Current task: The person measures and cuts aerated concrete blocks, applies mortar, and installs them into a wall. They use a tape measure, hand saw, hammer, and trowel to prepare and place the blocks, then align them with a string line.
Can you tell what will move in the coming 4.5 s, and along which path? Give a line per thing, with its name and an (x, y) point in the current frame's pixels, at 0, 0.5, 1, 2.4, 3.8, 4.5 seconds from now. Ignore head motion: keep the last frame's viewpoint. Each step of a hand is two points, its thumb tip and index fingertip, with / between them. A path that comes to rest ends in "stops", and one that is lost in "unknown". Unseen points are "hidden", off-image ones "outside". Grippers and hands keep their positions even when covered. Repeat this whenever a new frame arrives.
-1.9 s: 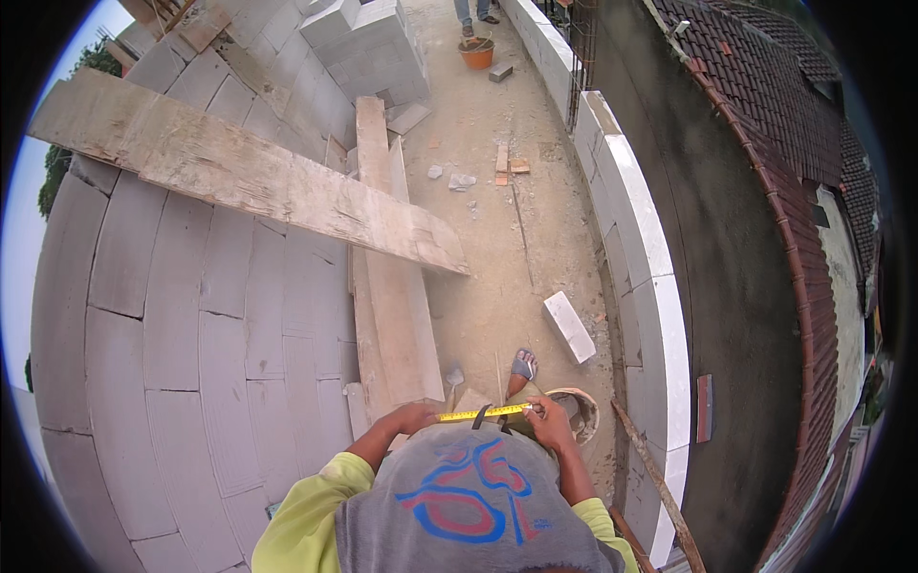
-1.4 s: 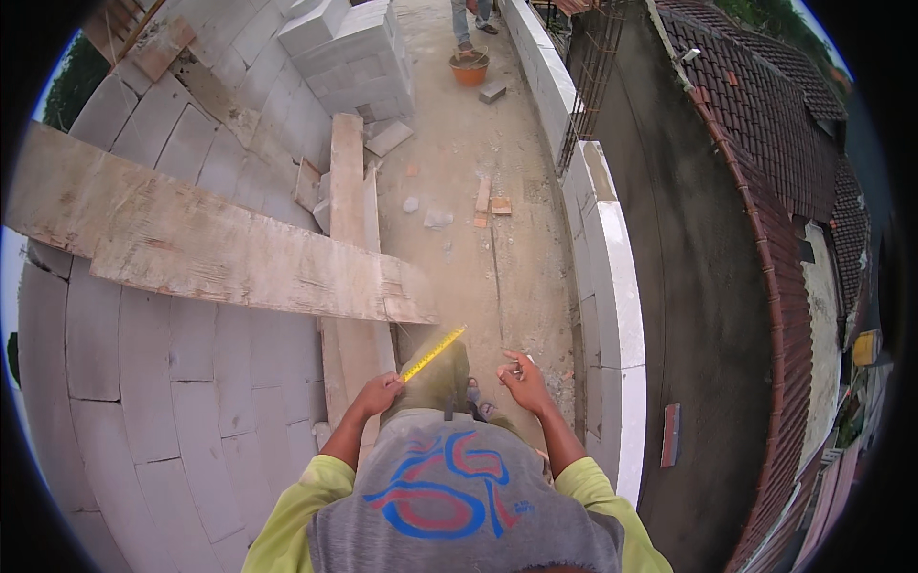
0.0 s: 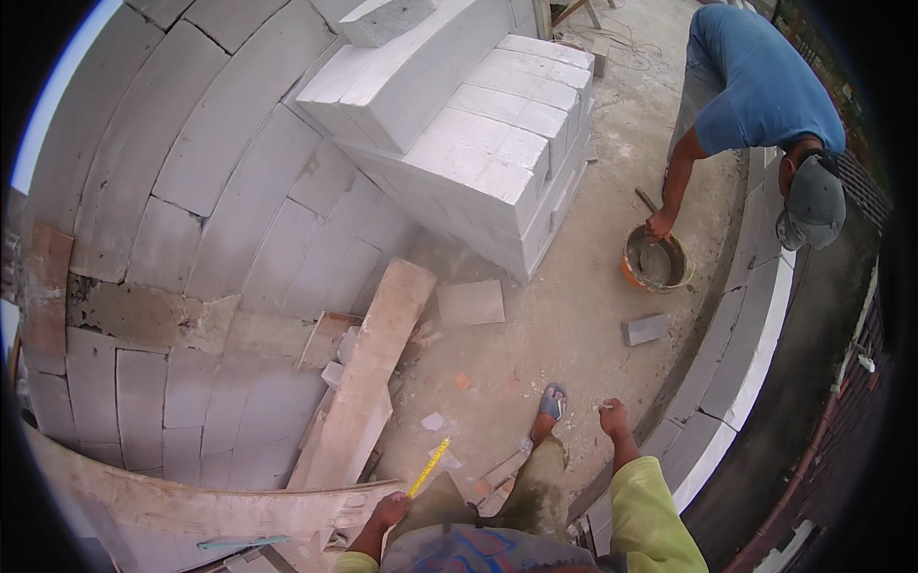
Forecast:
pink and teal tape measure: (406, 499) (435, 480) (441, 399) (338, 78) (307, 59) (328, 41)
left hand: (410, 499)/(409, 502) (435, 469)/(439, 471) (436, 387)/(441, 386) (357, 74)/(359, 86) (332, 59)/(330, 73) (350, 32)/(351, 45)
right hand: (599, 409)/(604, 403) (464, 94)/(467, 81) (370, 12)/outside (529, 82)/(523, 74) outside/(401, 0) (388, 1)/(384, 4)

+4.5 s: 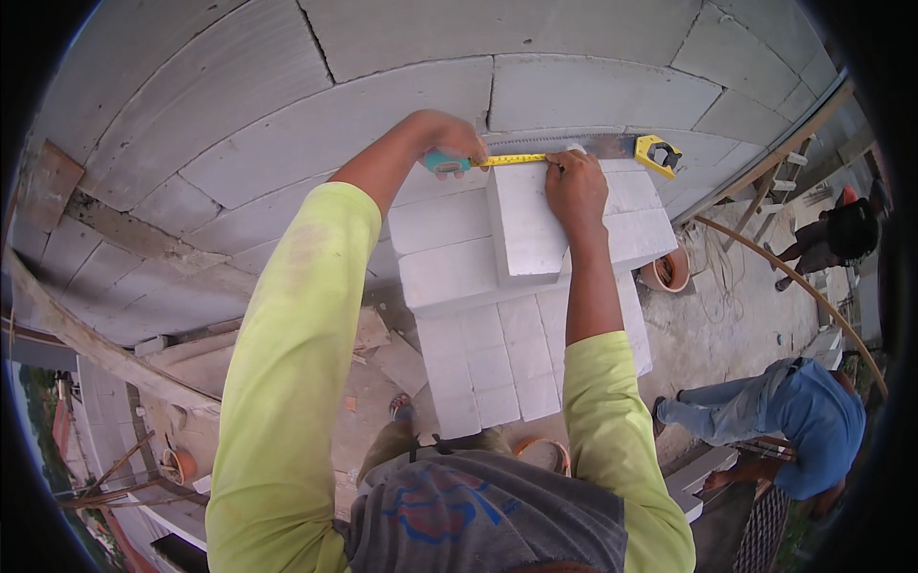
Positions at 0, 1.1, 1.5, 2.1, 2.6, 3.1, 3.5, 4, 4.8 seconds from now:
pink and teal tape measure: (448, 162) (459, 209) (426, 279) (391, 238) (421, 196) (413, 208) stops
small white concrete block: (526, 219) (526, 219) (526, 219) (526, 219) (526, 219) (548, 220) (548, 249) (535, 253) (531, 242)
hand saw with yellow handle: (654, 153) (654, 153) (654, 153) (653, 167) (703, 350) (519, 507) (458, 495) (477, 465) (516, 399)
left hand: (484, 164)/(478, 164) (488, 206)/(486, 211) (450, 263)/(431, 262) (395, 241)/(390, 226) (434, 192)/(423, 173) (561, 169)/(555, 155) (578, 195)/(578, 179) (575, 193)/(574, 189) (561, 185)/(557, 173)
right hand: (558, 163)/(551, 158) (565, 204)/(561, 205) (576, 286)/(581, 263) (662, 187)/(657, 169) (700, 353)/(700, 360) (519, 516)/(525, 506) (470, 496)/(494, 485) (482, 470)/(510, 460) (478, 411)/(517, 400)

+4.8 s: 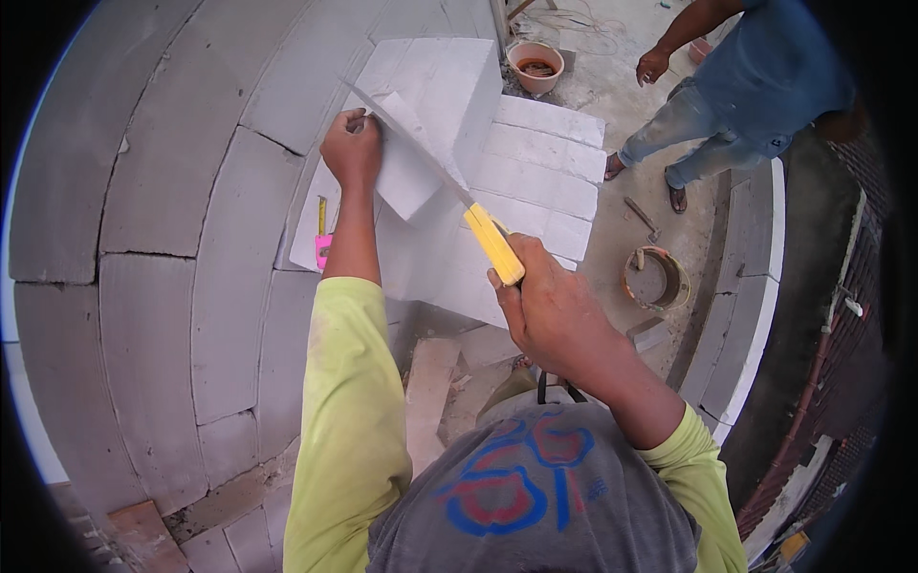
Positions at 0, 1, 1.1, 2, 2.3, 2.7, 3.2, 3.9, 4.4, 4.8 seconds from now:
small white concrete block: (402, 165) (414, 164) (414, 156) (407, 139) (403, 149) (399, 149) (406, 132) (403, 143) (401, 140) (394, 140)
hand saw with yellow handle: (492, 244) (544, 284) (523, 234) (530, 158) (631, 211) (620, 191) (532, 127) (591, 163) (560, 152) (599, 169)
left hand: (373, 116)/(365, 115) (371, 103)/(368, 109) (372, 103)/(369, 109) (367, 102)/(362, 110) (362, 102)/(355, 112) (356, 105)/(348, 116) (358, 92)/(352, 105) (361, 97)/(354, 108) (353, 99)/(348, 111) (348, 104)/(340, 115)
right hand: (501, 289)/(513, 247) (566, 300)/(579, 277) (536, 264)/(552, 241) (528, 199)/(542, 186) (591, 262)/(599, 241) (580, 235)/(590, 221) (523, 169)/(535, 154) (562, 190)/(569, 175) (542, 190)/(553, 174) (575, 216)/(580, 201)

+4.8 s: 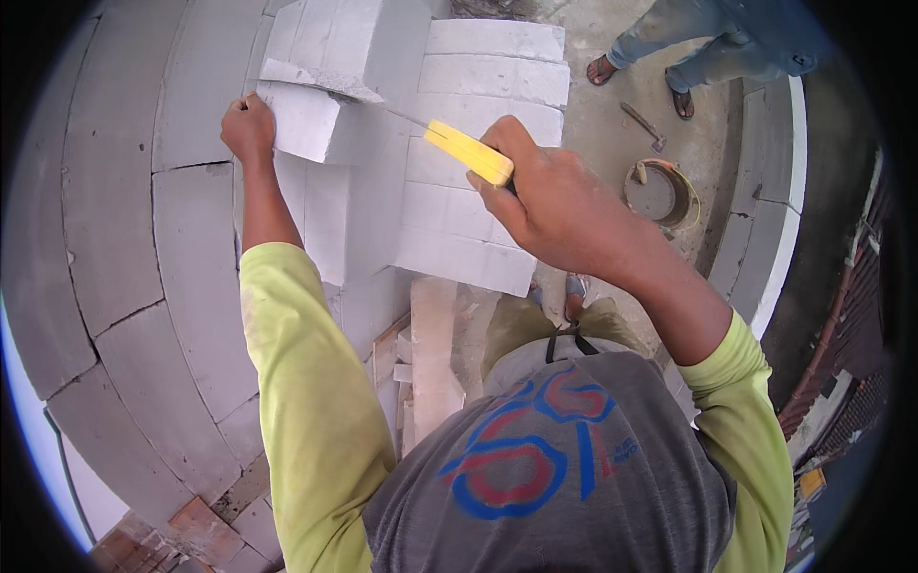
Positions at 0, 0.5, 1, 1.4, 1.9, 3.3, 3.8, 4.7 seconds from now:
small white concrete block: (301, 117) (309, 112) (310, 98) (305, 108) (305, 107) (305, 111) (301, 107) (320, 112)
hand saw with yellow handle: (468, 152) (498, 167) (395, 66) (448, 99) (551, 127) (504, 98) (422, 51) (525, 100)
left hand: (254, 91)/(254, 101) (256, 86)/(261, 97) (254, 71)/(258, 80) (253, 86)/(257, 96) (251, 87)/(253, 97) (247, 92)/(252, 103) (240, 92)/(246, 100) (253, 97)/(259, 105)
right hand: (489, 187)/(500, 162) (508, 192)/(521, 168) (440, 99)/(458, 82) (474, 129)/(488, 109) (563, 156)/(573, 132) (519, 121)/(531, 108) (458, 88)/(469, 71) (547, 128)/(557, 113)

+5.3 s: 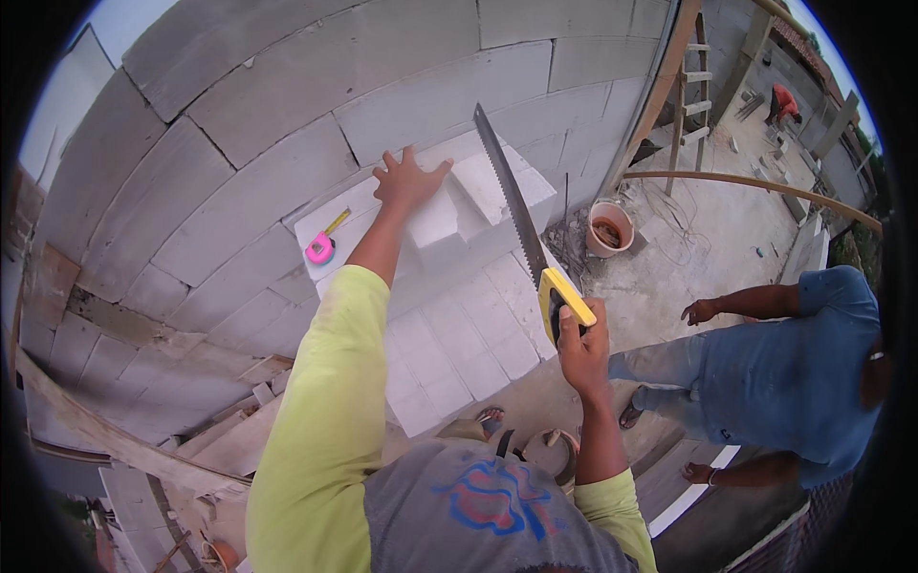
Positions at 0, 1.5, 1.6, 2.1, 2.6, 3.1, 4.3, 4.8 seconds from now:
small white concrete block: (430, 218) (303, 528) (296, 545) (241, 558) (196, 541) (190, 534) outside (174, 543)
hand saw with yellow handle: (562, 304) (362, 324) (357, 335) (352, 336) hidden hidden hidden hidden
orange mortar bucket: (221, 556) (221, 556) (221, 556) (221, 556) (221, 556) (221, 556) (211, 556) (163, 518)
left hand: (444, 169)/(414, 149) (301, 530)/(266, 526) (294, 545)/(264, 547) (246, 556)/(224, 560) (214, 542)/(184, 533) (200, 548)/(215, 547) outside (169, 548)/(177, 543)
right hand: (566, 308)/(569, 311) (385, 270)/(402, 252) (378, 273)/(395, 252) (266, 328)/(263, 296) (200, 536)/(175, 519) (185, 534)/(190, 519) (205, 549)/(207, 549) (163, 511)/(164, 513)

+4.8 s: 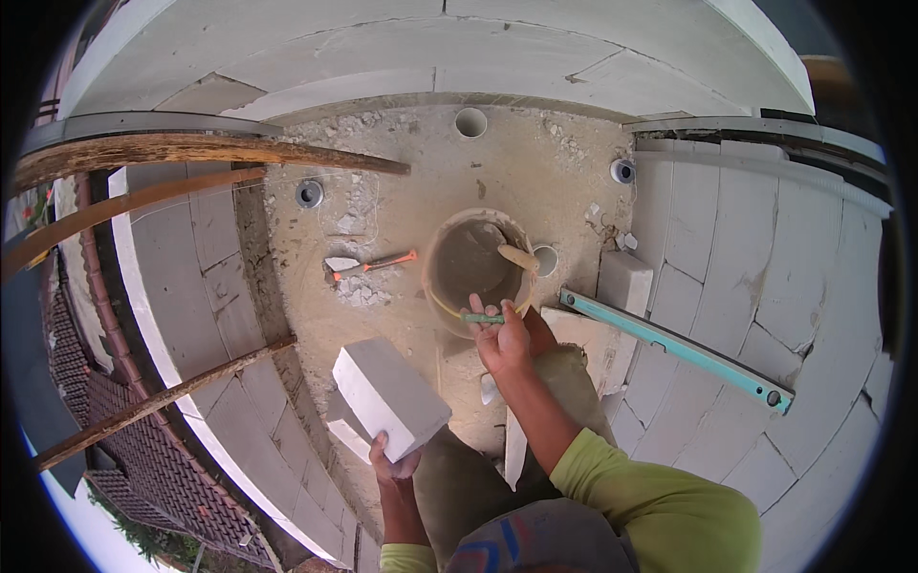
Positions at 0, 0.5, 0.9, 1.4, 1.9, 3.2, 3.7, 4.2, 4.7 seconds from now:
small white concrete block: (390, 397) (438, 282) (454, 212) (478, 184) (482, 211) (496, 256) (504, 234) (441, 211) (494, 221)
orange mortar bucket: (479, 269) (524, 186) stops
trowel with wooden handle: (509, 251) (509, 251) (538, 176) (546, 176) (531, 221) (569, 222) (542, 273) (529, 179) (549, 204)
left hand: (381, 438)/(394, 406) (425, 321)/(436, 304) (439, 242)/(448, 222) (476, 218)/(473, 198) (473, 242)/(466, 213) (476, 278)/(484, 250) (465, 258)/(494, 245) (412, 239)/(430, 219) (464, 243)/(477, 227)
right hand: (506, 304)/(500, 303) (510, 262)/(505, 265) (548, 201)/(549, 187) (563, 199)/(559, 190) (547, 240)/(537, 231) (587, 280)/(589, 253) (549, 320)/(559, 295) (539, 207)/(534, 191) (557, 238)/(554, 220)

